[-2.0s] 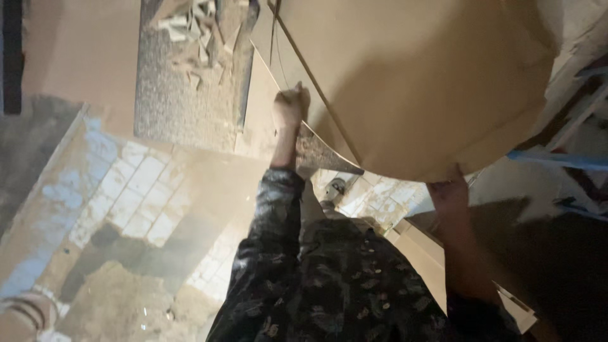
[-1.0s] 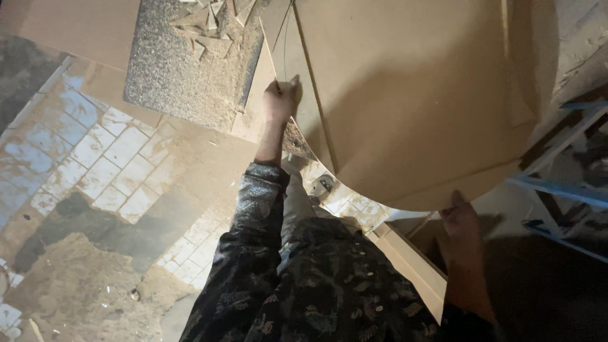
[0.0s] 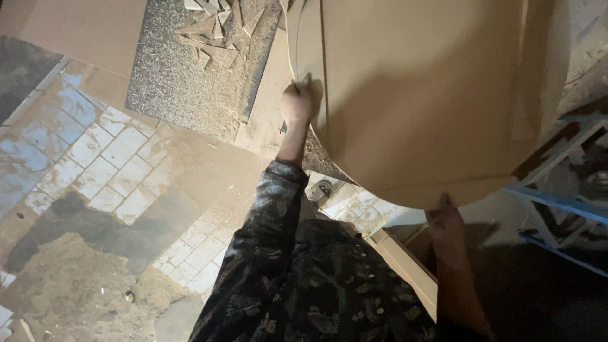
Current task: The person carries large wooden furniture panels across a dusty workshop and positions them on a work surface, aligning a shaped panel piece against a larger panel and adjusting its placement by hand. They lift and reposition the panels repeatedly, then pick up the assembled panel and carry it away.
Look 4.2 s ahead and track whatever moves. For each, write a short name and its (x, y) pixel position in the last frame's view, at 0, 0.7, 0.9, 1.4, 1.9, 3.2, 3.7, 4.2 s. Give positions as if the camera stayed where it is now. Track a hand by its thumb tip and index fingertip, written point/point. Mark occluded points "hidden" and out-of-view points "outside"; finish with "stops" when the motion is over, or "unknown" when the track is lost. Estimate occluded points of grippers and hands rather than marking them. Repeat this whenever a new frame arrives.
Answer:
round MDF panel with edge strips: (426, 84) (422, 100) (412, 110) (416, 103) (426, 83) (428, 96) stops
left hand: (309, 76)/(306, 90) (311, 76)/(307, 93) (302, 81)/(301, 95) (300, 97)/(298, 98) (309, 64)/(308, 73) (304, 109)/(303, 120) (303, 92)/(300, 104) (297, 93)/(295, 104)
right hand: (444, 194)/(439, 189) (451, 198)/(446, 191) (435, 210)/(428, 206) (422, 207)/(418, 202) (420, 183)/(416, 181) (428, 208)/(421, 201) (439, 212)/(429, 204) (429, 221)/(423, 214)

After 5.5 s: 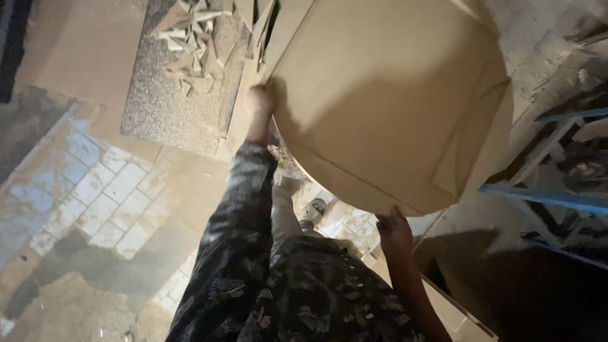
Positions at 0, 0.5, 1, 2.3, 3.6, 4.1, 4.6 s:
round MDF panel with edge strips: (389, 97) (384, 164) (383, 280) outside outside outside outside
left hand: (278, 74)/(273, 93) (291, 142)/(289, 137) (386, 197)/(378, 188) outside outside outside outside
right hand: (397, 207)/(391, 206) (400, 279)/(387, 273) outside outside outside outside outside

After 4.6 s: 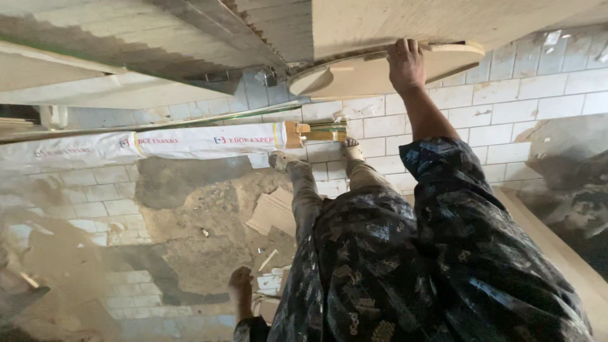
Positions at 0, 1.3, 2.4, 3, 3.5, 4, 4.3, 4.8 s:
left hand: (252, 262)/(251, 259) (202, 272)/(207, 270) outside outside outside outside outside outside
right hand: (385, 59)/(386, 48) (116, 191)/(125, 177) outside outside outside outside outside outside

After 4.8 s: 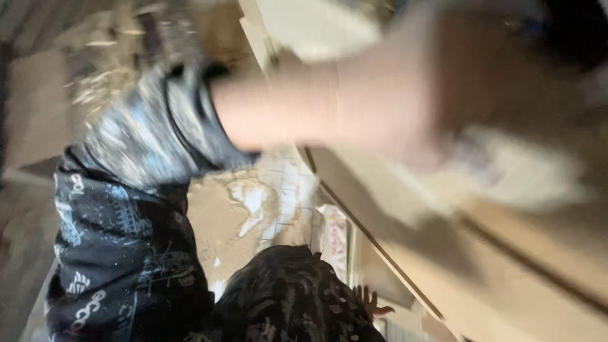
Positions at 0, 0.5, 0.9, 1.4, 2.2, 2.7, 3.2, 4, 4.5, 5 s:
square MDF panel with edge strips: (437, 199) (318, 77) (261, 168) (259, 173) (251, 112) (234, 72) (229, 69) (227, 64) stops
right hand: (381, 282)/(367, 280) (389, 188)/(366, 187) (386, 155)/(362, 171) (354, 184)/(363, 199) (344, 119)/(357, 128) (318, 78)/(329, 82) (315, 68)/(323, 71) (318, 57)/(333, 61) (318, 59)/(331, 63) (312, 60)/(326, 65)

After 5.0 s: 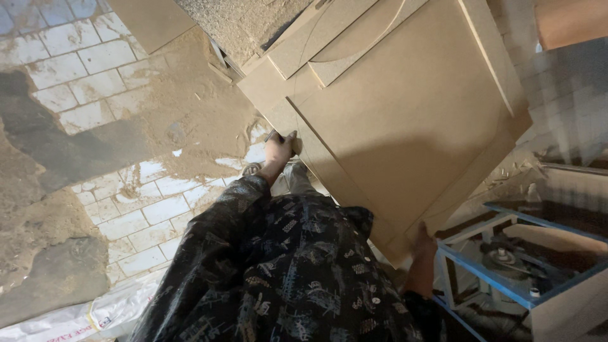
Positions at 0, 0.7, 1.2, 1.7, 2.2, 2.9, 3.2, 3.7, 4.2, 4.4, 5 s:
square MDF panel with edge strips: (389, 106) (397, 98) (404, 92) (460, 57) (419, 101) (398, 109) (397, 116) (395, 116) (397, 113) (399, 112) (402, 108)
left hand: (295, 132)/(289, 137) (307, 122)/(299, 131) (311, 103)/(303, 113) (356, 43)/(342, 55) (305, 109)/(297, 119) (298, 119)/(291, 129) (294, 122)/(287, 131) (291, 116)/(282, 125) (291, 104)/(283, 114) (293, 98)/(285, 109) (308, 105)/(296, 116)
right hand: (425, 216)/(425, 223) (433, 211)/(431, 220) (437, 204)/(435, 209) (467, 172)/(465, 179) (436, 212)/(435, 219) (421, 221)/(422, 226) (419, 228)/(419, 232) (412, 232)/(411, 234) (402, 231)/(402, 242) (398, 230)/(400, 240) (397, 222)/(391, 230)

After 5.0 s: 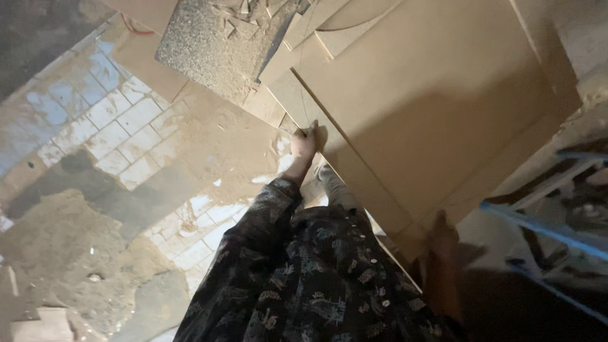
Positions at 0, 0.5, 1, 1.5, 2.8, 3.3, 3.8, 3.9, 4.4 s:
square MDF panel with edge strips: (418, 87) (438, 82) (453, 69) (459, 64) (429, 104) (428, 104) (429, 101) stops
left hand: (317, 114)/(310, 127) (319, 110)/(310, 124) (332, 74)/(324, 93) (337, 57)/(327, 74) (317, 118)/(310, 130) (311, 115)/(307, 126) (310, 110)/(306, 121) (310, 108)/(307, 118) (311, 95)/(307, 106)
right hand: (442, 208)/(439, 216) (443, 208)/(444, 219) (453, 184)/(452, 194) (458, 187)/(459, 194) (436, 222)/(438, 224) (427, 227)/(431, 230) (424, 226)/(427, 230) (424, 226)/(428, 228) (414, 223)/(416, 229)

